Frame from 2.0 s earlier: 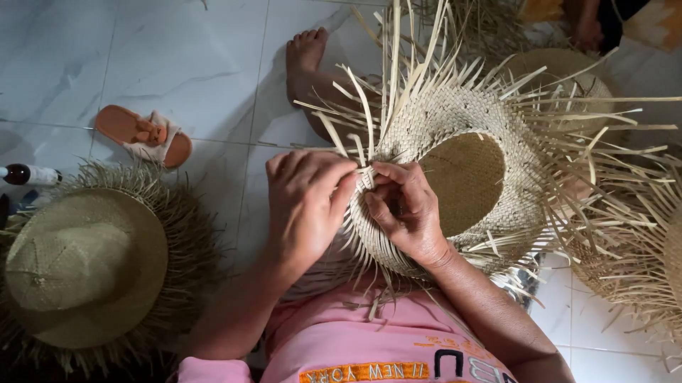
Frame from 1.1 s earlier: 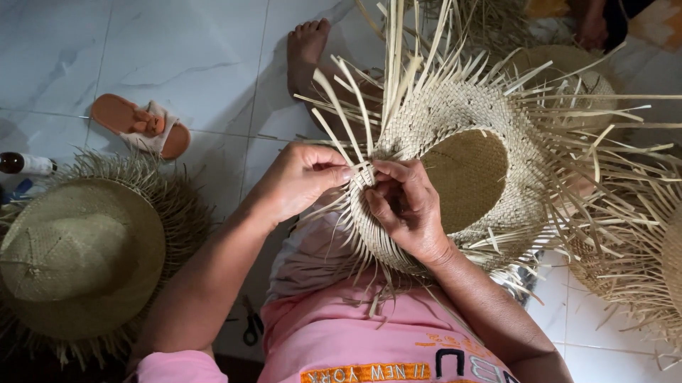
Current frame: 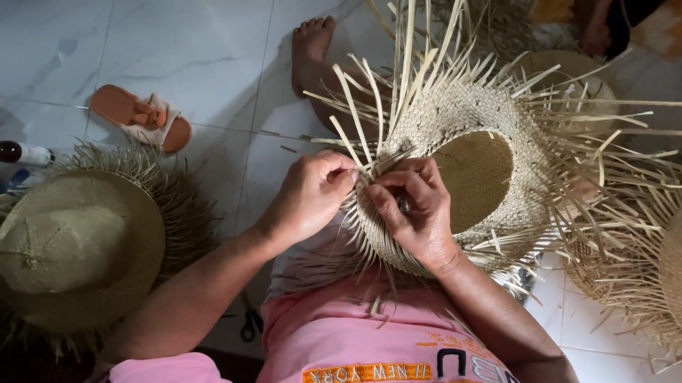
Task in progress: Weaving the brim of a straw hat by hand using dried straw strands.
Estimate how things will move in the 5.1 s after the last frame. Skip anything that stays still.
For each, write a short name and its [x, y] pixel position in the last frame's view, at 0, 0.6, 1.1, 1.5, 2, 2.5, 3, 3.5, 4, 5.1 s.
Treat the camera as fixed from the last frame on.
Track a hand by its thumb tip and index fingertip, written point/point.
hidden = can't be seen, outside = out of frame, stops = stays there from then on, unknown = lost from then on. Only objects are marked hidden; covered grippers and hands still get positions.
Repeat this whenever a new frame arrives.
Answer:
unfinished woven straw hat: [458, 180] [463, 184] [461, 181] [464, 182] [464, 184] [475, 188] [470, 186] [467, 184] [480, 193] [470, 190]
left hand: [353, 176]/[360, 176] [361, 181]/[366, 182] [370, 180]/[365, 182] [366, 179]/[373, 175] [366, 174]/[370, 176] [377, 185]/[371, 184] [369, 175]/[372, 178] [373, 174]/[375, 183] [375, 181]/[375, 176] [381, 177]/[382, 170]
right hand: [374, 188]/[378, 183] [384, 172]/[385, 171] [399, 152]/[404, 153] [373, 180]/[368, 174] [383, 197]/[387, 196] [391, 182]/[371, 183] [385, 185]/[376, 180] [393, 205]/[386, 201] [422, 153]/[404, 152] [403, 190]/[391, 172]

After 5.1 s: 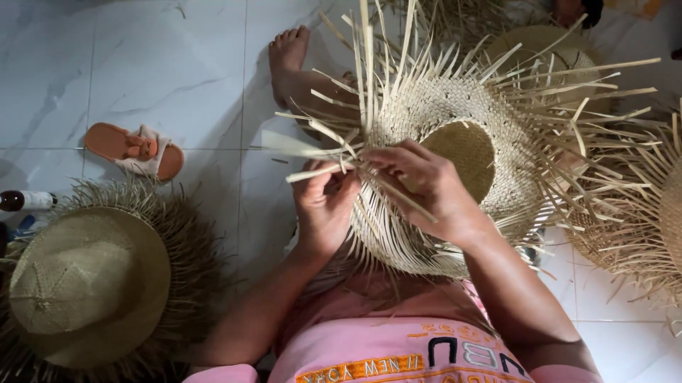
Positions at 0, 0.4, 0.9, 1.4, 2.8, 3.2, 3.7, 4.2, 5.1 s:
left hand: [361, 173]/[359, 165] [352, 149]/[362, 163] [338, 175]/[337, 180] [333, 184]/[343, 182] [340, 189]/[345, 184] [343, 177]/[350, 178] [356, 184]/[350, 178] [346, 177]/[354, 174] [355, 172]/[353, 179]
right hand: [380, 182]/[367, 166] [366, 201]/[361, 198] [355, 208]/[347, 191] [343, 191]/[346, 196] [345, 182]/[342, 177] [355, 198]/[364, 191] [350, 171]/[343, 182] [365, 174]/[359, 165] [375, 190]/[377, 191]

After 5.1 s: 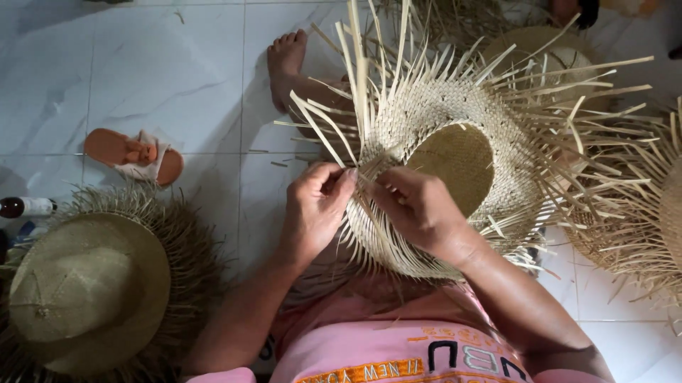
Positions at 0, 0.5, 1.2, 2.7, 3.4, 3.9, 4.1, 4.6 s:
unfinished woven straw hat: [445, 176] [451, 178] [446, 182] [420, 170] stops
left hand: [355, 175]/[354, 183] [366, 183]/[361, 193] [341, 198]/[345, 176] [335, 194]/[333, 207] [337, 193]/[332, 185] [333, 185]/[336, 199] [338, 193]/[335, 204] [336, 190]/[324, 190]
right hand: [375, 193]/[377, 194] [372, 164]/[361, 178] [368, 207]/[359, 201] [416, 243]/[410, 256] [378, 215]/[366, 210] [370, 191]/[354, 178] [348, 210]/[344, 184] [372, 231]/[365, 228]

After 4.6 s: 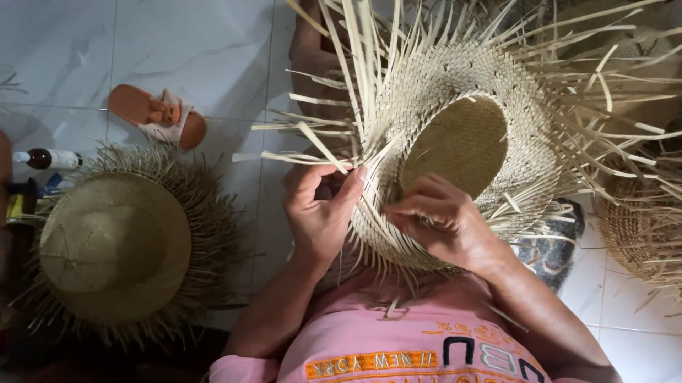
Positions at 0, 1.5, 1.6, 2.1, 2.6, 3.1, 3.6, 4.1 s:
left hand: [362, 173]/[349, 172] [373, 200]/[350, 199] [364, 196]/[352, 196] [339, 190]/[341, 182] [349, 186]/[350, 184] [345, 209]/[347, 210] [371, 236]/[365, 241] [364, 188]/[357, 172]
right hand: [397, 218]/[389, 215] [353, 206]/[365, 201] [349, 203]/[365, 195] [361, 203]/[366, 185] [360, 204]/[364, 167] [366, 201]/[377, 163] [376, 193]/[386, 184] [356, 207]/[366, 187]

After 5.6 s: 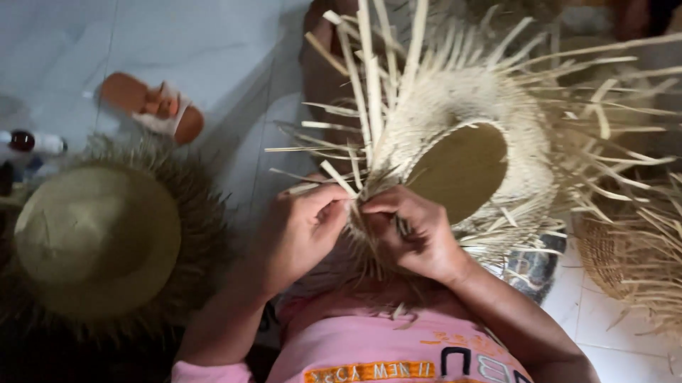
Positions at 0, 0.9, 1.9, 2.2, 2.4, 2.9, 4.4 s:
unfinished woven straw hat: [453, 170] [458, 163] [456, 164] [453, 165] [453, 164] [460, 167] [471, 169]
left hand: [346, 203]/[353, 214] [363, 200]/[358, 209] [348, 202]/[352, 190] [348, 194]/[354, 191] [349, 194]/[357, 192] [355, 207]/[355, 205] [370, 192]/[362, 189]
right hand: [369, 217]/[362, 210] [372, 183]/[374, 181] [377, 218]/[355, 200] [357, 214]/[367, 208] [355, 206]/[374, 205] [363, 196]/[352, 205] [369, 180]/[357, 183]

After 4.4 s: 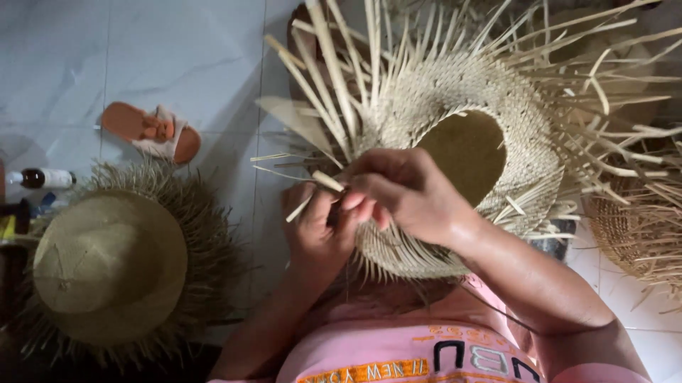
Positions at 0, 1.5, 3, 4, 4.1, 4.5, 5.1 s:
left hand: [358, 197]/[351, 194] [352, 179]/[351, 177] [370, 182]/[368, 182] [364, 180]/[362, 181] [364, 181]/[362, 182] [369, 176]/[368, 178] [369, 184]/[367, 185]
right hand: [356, 185]/[346, 189] [352, 220]/[347, 216] [431, 221]/[433, 218] [382, 204]/[383, 207] [391, 214]/[396, 212] [434, 227]/[427, 217] [366, 207]/[373, 205]

